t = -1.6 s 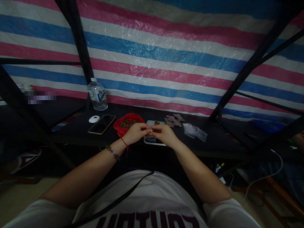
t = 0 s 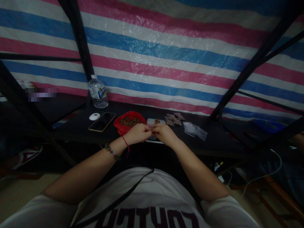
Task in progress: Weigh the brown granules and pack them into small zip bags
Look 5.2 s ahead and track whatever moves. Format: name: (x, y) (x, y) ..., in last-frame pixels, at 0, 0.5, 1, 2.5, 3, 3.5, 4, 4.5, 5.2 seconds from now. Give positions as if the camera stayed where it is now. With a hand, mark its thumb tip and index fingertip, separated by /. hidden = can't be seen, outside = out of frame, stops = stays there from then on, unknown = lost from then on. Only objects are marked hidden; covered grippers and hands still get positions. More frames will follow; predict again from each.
small clear measuring cup: (157, 122) (155, 123) (152, 125) (153, 123) (152, 124) (151, 123) (143, 123) (136, 123) (133, 122)
small clear zip bag: (152, 132) (152, 123) (153, 123) (145, 126) (148, 128) (126, 114) (127, 121) (127, 121) (125, 115)
left hand: (151, 133)/(150, 138) (147, 122)/(147, 115) (141, 116)/(141, 112) (152, 131)/(149, 123) (155, 133)/(152, 125) (131, 119)/(130, 115) (131, 127)/(129, 124) (130, 126)/(129, 123) (130, 118)/(130, 115)
right hand: (154, 133)/(149, 134) (157, 125)/(154, 123) (157, 127)/(155, 120) (151, 129)/(151, 119) (155, 127)/(152, 117) (151, 127)/(149, 119) unknown

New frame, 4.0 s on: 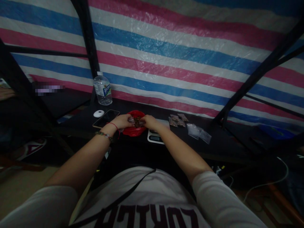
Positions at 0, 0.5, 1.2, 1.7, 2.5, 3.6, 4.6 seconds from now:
small clear measuring cup: (147, 122) (140, 122) (137, 121) (139, 117) (164, 123) (163, 125) (163, 125)
small clear zip bag: (131, 120) (131, 120) (129, 113) (129, 114) (134, 114) (138, 117) (133, 114)
left hand: (134, 126)/(133, 122) (134, 125)/(133, 121) (134, 117)/(134, 114) (134, 118)/(133, 115) (143, 117)/(139, 115) (145, 120)/(141, 116) (138, 116)/(135, 114)

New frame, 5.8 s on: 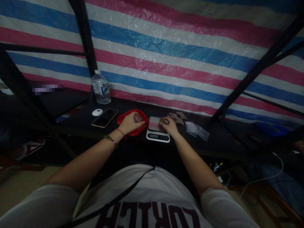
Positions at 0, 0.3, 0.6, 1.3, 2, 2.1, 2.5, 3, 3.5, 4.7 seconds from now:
small clear measuring cup: (163, 122) (165, 118) (161, 119) (156, 122) (162, 122) stops
small clear zip bag: (137, 118) (138, 119) (147, 125) (149, 127) (142, 129) (143, 131) (156, 131) (157, 128) (157, 129) (156, 132)
left hand: (145, 122)/(140, 117) (146, 123)/(142, 121) (154, 130)/(150, 125) (157, 132)/(154, 126) (141, 119)/(151, 124) (143, 120)/(152, 127) (154, 131)/(159, 132) (158, 133)/(158, 131) (154, 123)/(152, 124) (156, 127)/(154, 128)
right hand: (161, 123)/(162, 119) (163, 120)/(164, 115) (157, 123)/(161, 114) (158, 127)/(155, 117) (159, 121)/(161, 112) (158, 120)/(159, 113) (159, 127)/(160, 127) (162, 123)/(161, 126) (161, 123)/(161, 124) (155, 127)/(156, 128)

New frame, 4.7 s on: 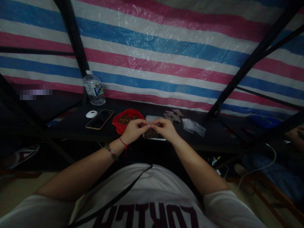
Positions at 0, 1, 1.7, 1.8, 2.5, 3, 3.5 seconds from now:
small clear measuring cup: (158, 121) (158, 121) (158, 121) (158, 121) (158, 121) (151, 116) (133, 117)
small clear zip bag: (151, 131) (151, 120) (173, 114) stops
left hand: (152, 126)/(150, 127) (145, 118)/(144, 116) (136, 123)/(132, 119) (138, 123)/(133, 118) (133, 117)/(131, 121) (132, 120)/(132, 123) (132, 122)/(130, 116)
right hand: (151, 126)/(151, 127) (155, 123)/(156, 121) (173, 115)/(174, 113) (167, 113)/(168, 111) (156, 120)/(156, 116) (149, 118)/(150, 111) (136, 118)/(135, 117)

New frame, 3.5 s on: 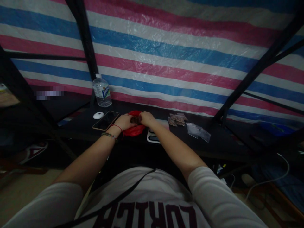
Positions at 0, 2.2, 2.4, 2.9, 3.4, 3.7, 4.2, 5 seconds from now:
small clear measuring cup: (138, 119) (138, 119) (138, 119) (138, 119) (137, 119) (138, 119) (141, 117) (163, 124)
left hand: (137, 125)/(135, 119) (136, 119)/(137, 116) (136, 120)/(137, 118) (133, 117)/(135, 116) (134, 117)/(137, 117) (136, 117)/(138, 117) (136, 118)/(141, 114) (135, 122)/(136, 122)
right hand: (140, 120)/(140, 120) (136, 124)/(134, 119) (136, 124)/(134, 120) (137, 123)/(137, 118) (135, 124)/(136, 118) (136, 123)/(136, 118) (138, 121)/(139, 117) (162, 124)/(164, 119)

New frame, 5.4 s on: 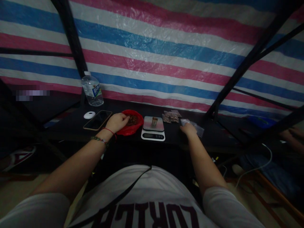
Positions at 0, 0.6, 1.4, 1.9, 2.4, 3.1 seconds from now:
small clear zip bag: (185, 123) (183, 122) (152, 127) (151, 127) (149, 131) (149, 133)
left hand: (130, 118)/(127, 123) (133, 116)/(132, 120) (147, 133)/(147, 135) (147, 129)/(145, 134) stops
right hand: (181, 126)/(185, 125) (185, 119)/(185, 119) (156, 124)/(154, 124) (155, 122)/(154, 118) (147, 125)/(145, 127) (150, 129)/(145, 130)

